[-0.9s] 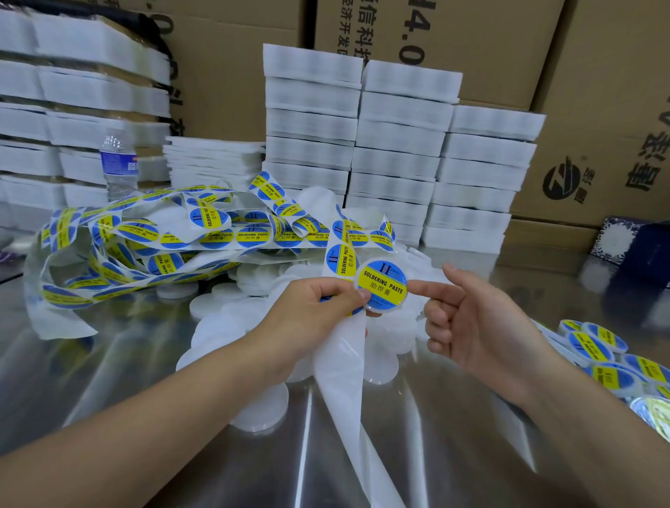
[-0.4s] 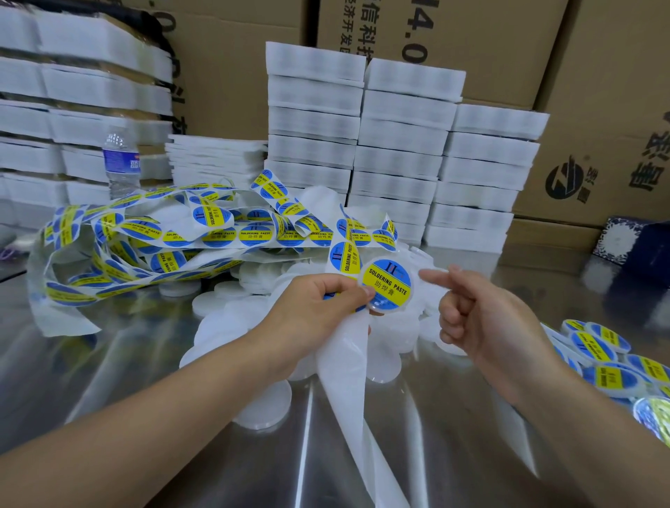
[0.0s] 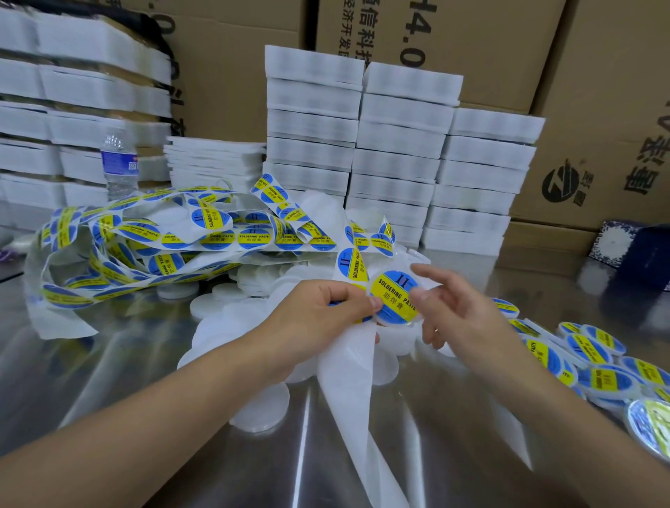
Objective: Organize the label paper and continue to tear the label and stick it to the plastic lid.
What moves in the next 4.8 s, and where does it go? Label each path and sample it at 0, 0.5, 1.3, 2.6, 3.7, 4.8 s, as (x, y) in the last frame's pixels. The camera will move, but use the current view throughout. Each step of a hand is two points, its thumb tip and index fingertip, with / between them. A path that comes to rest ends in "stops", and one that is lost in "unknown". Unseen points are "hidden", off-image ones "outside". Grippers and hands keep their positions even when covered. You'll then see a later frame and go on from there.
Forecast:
long white label backing strip: (348, 354) (361, 371) (369, 377) (357, 370) (351, 368) (346, 377)
round plastic lid with blue-yellow label: (396, 299) (409, 322) (413, 325) (403, 329) hidden hidden
round blue-yellow sticker: (352, 266) (365, 285) (371, 344) (362, 338) (361, 326) (362, 346)
left hand: (381, 299)/(385, 318) (393, 327)/(399, 345) (379, 302)/(404, 345) (381, 331)/(389, 340) (366, 340)/(384, 267) (385, 328)/(403, 276)
right hand: (409, 290)/(403, 271) (379, 354)/(384, 296) (386, 325)/(406, 333) (413, 292)/(415, 332) (513, 323)/(541, 305) (379, 336)/(372, 335)

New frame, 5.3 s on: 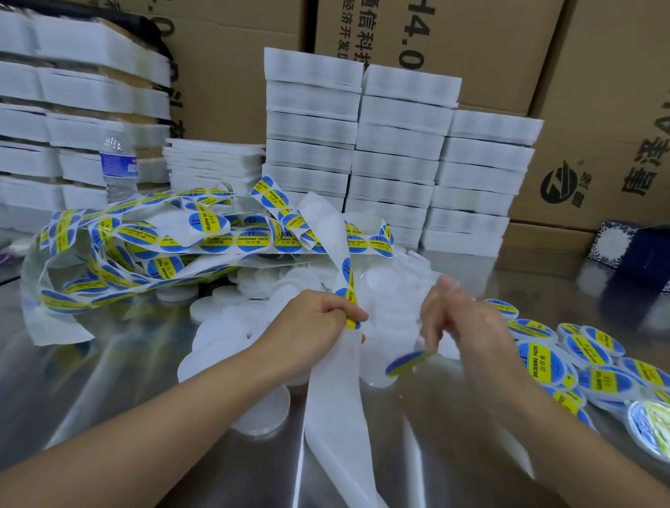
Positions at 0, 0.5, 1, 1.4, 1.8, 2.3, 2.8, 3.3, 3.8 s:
round blue-yellow sticker: (408, 362) (412, 313) (415, 266) (418, 231) (409, 258) (393, 288) (386, 290) (373, 276) (411, 315)
round translucent plastic lid: hidden (442, 312) (443, 307) (390, 304) (357, 281) (387, 288) (385, 290) (372, 276) (410, 316)
left hand: (332, 316)/(369, 320) (350, 322)/(372, 316) (364, 305)/(378, 286) (375, 290)/(381, 297) (355, 270)/(355, 274) (367, 286)/(375, 287) (367, 285)/(371, 291) (354, 267)/(361, 277) (389, 304)/(402, 311)
right hand: (437, 281)/(425, 346) (428, 335)/(453, 287) (426, 314)/(459, 270) (375, 335)/(405, 255) (437, 279)/(421, 275) (448, 270)/(411, 299) (443, 273)/(403, 304) (459, 275)/(413, 301) (373, 338)/(391, 281)

